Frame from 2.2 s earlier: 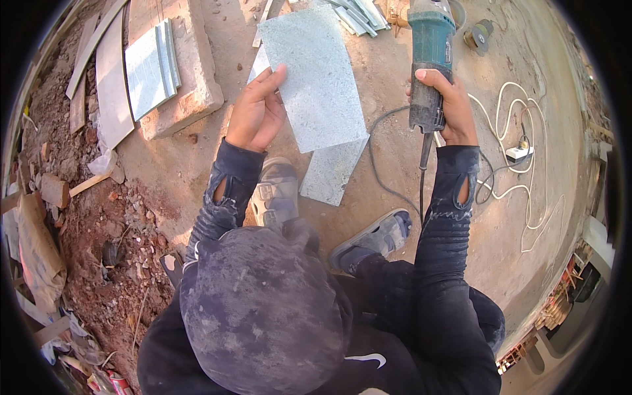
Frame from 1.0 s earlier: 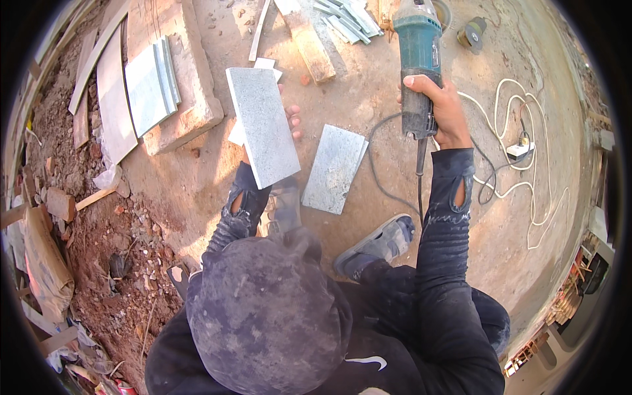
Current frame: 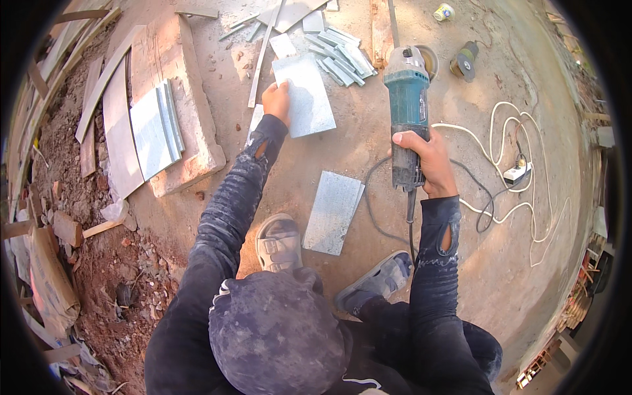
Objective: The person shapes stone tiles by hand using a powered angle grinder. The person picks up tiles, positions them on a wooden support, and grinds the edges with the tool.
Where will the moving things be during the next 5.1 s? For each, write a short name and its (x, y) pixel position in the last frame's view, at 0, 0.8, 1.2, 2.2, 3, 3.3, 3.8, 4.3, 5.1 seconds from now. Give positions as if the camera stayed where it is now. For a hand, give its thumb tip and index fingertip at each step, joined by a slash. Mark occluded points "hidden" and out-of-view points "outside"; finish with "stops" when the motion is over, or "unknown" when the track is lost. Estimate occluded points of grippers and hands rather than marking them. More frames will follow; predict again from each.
teal angle grinder: (409, 111) (414, 112) (373, 120) (292, 138) (280, 110) (292, 119) (295, 124) (306, 118) (309, 111)
left hand: (285, 80)/(291, 81) (282, 79)/(283, 78) (294, 118)/(288, 113) (286, 132)/(289, 129) (283, 133)/(288, 127) (289, 134)/(293, 128) (289, 134)/(293, 128) (292, 132)/(295, 122) (293, 131)/(288, 120)
right hand: (398, 136)/(400, 132) (404, 141)/(404, 135) (365, 151)/(369, 138) (291, 172)/(310, 155) (278, 143)/(300, 128) (296, 151)/(312, 135) (290, 157)/(308, 145) (304, 152)/(321, 134) (309, 142)/(325, 126)

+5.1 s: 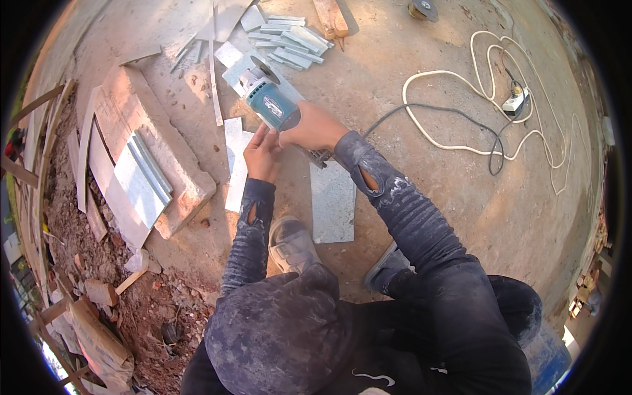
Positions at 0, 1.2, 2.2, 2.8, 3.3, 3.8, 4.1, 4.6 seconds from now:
teal angle grinder: (276, 109) (307, 87) (362, 72) (357, 113) (361, 108) (377, 90) (370, 86) (366, 91)
pale blue-grey stone tile: (264, 87) (262, 90) (140, 186) (137, 196) stops
pale blue-grey stone tile: (333, 201) (333, 201) (333, 201) (333, 201) (333, 200) (266, 186) (259, 182) (250, 181)
left hand: (272, 132)/(264, 122) (271, 118)/(268, 115) (142, 216)/(144, 211) (284, 206)/(264, 193) (350, 210)/(318, 175) (219, 191)/(269, 147) (212, 183)/(265, 140) (222, 181)/(261, 152)
right hand: (286, 141)/(299, 118) (318, 123)/(320, 105) (362, 107)/(363, 98) (343, 101)/(343, 99) (352, 108)/(353, 102) (367, 110)/(366, 104) (365, 111)/(364, 104) (358, 112)/(360, 106)

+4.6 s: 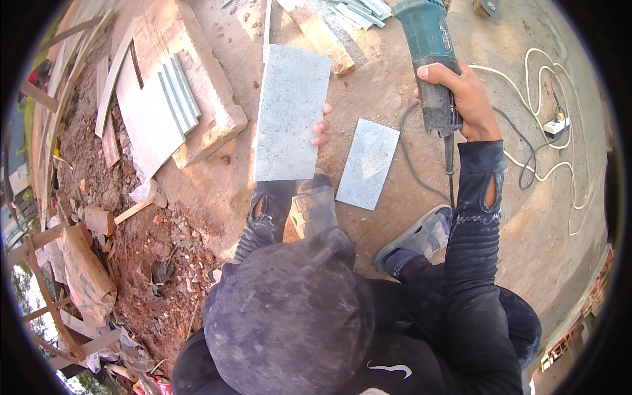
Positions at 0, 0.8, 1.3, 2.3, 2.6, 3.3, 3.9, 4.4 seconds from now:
teal angle grinder: (432, 54) (441, 54) (435, 54) (319, 81) (313, 87) (295, 66) (320, 84) (304, 56)
pale blue-grey stone tile: (292, 113) (318, 42) (316, 44) (321, 38) stops
left hand: (259, 111)/(308, 92) (300, 36)/(295, 30) (297, 38)/(293, 33) (317, 86)/(319, 81) (308, 85)/(314, 80) (303, 90)/(306, 87) (313, 88)/(314, 82) (313, 86)/(315, 82)
right hand: (422, 71)/(422, 69) (434, 83)/(433, 79) (429, 81)/(427, 78) (323, 117)/(340, 100) (316, 121)/(334, 103) (295, 100)/(320, 84) (324, 120)/(344, 102) (307, 89)/(333, 72)

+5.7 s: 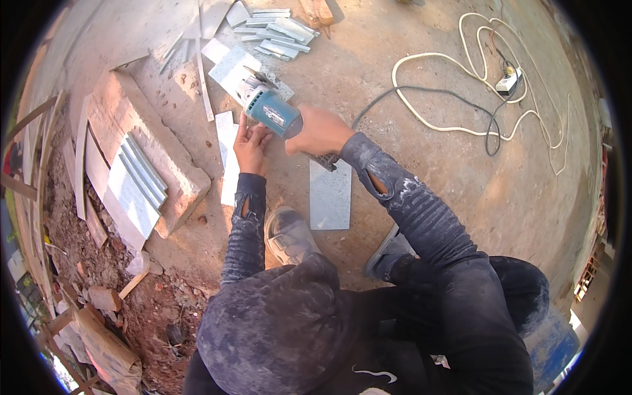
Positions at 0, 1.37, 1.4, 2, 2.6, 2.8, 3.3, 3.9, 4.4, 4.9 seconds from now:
teal angle grinder: (276, 115) (369, 60) (370, 59) (347, 61) (362, 80) (350, 91) (361, 86) (376, 60) (373, 62) (373, 66)
pale blue-grey stone tile: (251, 81) (202, 119) (189, 129) (132, 190) (127, 193) stops
pale blue-grey stone tile: (331, 191) (331, 191) (331, 191) (331, 191) (331, 191) (331, 191) (330, 186) (276, 162) (272, 160) (263, 158)
left hand: (262, 127)/(247, 115) (199, 164)/(199, 156) (189, 172)/(190, 164) (137, 222)/(139, 216) (126, 223)/(120, 223) (294, 199)/(274, 185) (348, 206)/(318, 172) (226, 182)/(279, 138) (222, 181)/(278, 136) (215, 171)/(278, 129)
right hand: (293, 149)/(303, 122) (368, 92)/(370, 82) (372, 90)/(374, 81) (355, 98)/(355, 87) (352, 100)/(352, 88) (339, 89)/(336, 57) (348, 98)/(347, 87) (367, 83)/(368, 79) stops

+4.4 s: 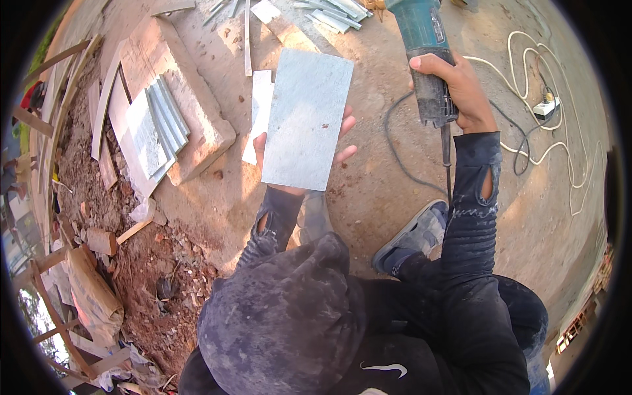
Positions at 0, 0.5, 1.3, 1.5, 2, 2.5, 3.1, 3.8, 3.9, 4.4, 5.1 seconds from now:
teal angle grinder: (426, 44) (424, 48) (425, 42) (424, 41) (427, 43) (426, 48) (421, 43) (410, 49) (404, 48) (311, 88) (294, 87)
pale blue-grey stone tile: (306, 119) (297, 116) (295, 122) (287, 138) (319, 117) (312, 116) (303, 52) stops
left hand: (250, 130)/(317, 98) (244, 121)/(318, 92) (260, 123)/(320, 103) (271, 122)/(312, 101) (294, 114)/(298, 101) (290, 108)/(296, 102) (281, 47)/(285, 47) (300, 69)/(295, 69) (307, 80)/(300, 79) (307, 94)/(307, 87) (300, 100)/(304, 93)
right hand: (414, 61)/(415, 59) (414, 64)/(413, 64) (416, 61)/(417, 59) (415, 61)/(417, 59) (417, 62)/(418, 61) (414, 64)/(415, 62) (416, 72)/(416, 69) (404, 73)/(405, 68) (398, 75)/(400, 69) (313, 124)/(326, 106) (297, 122)/(316, 106)

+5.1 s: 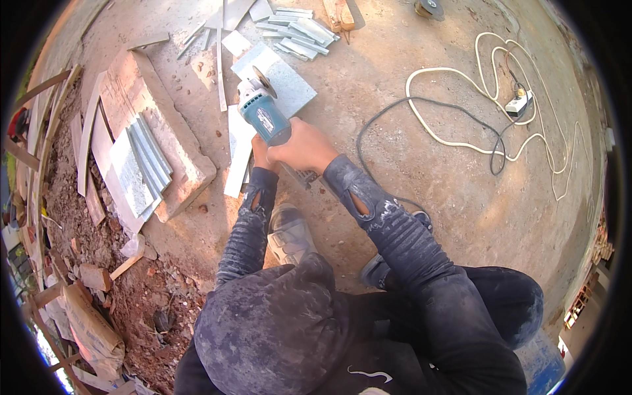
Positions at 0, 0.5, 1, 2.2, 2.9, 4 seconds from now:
teal angle grinder: (268, 120) (266, 106) (275, 115) (269, 93) (321, 109) (348, 75)
left hand: (274, 130)/(278, 123) (281, 128)/(282, 118) (280, 129)/(282, 121) (278, 127)/(276, 115) (282, 123)/(263, 107) (365, 147)/(342, 111)
right hand: (273, 156)/(290, 136) (277, 137)/(293, 116) (280, 152)/(297, 133) (274, 128)/(294, 106) (343, 141)/(341, 117) (338, 99)/(345, 94)

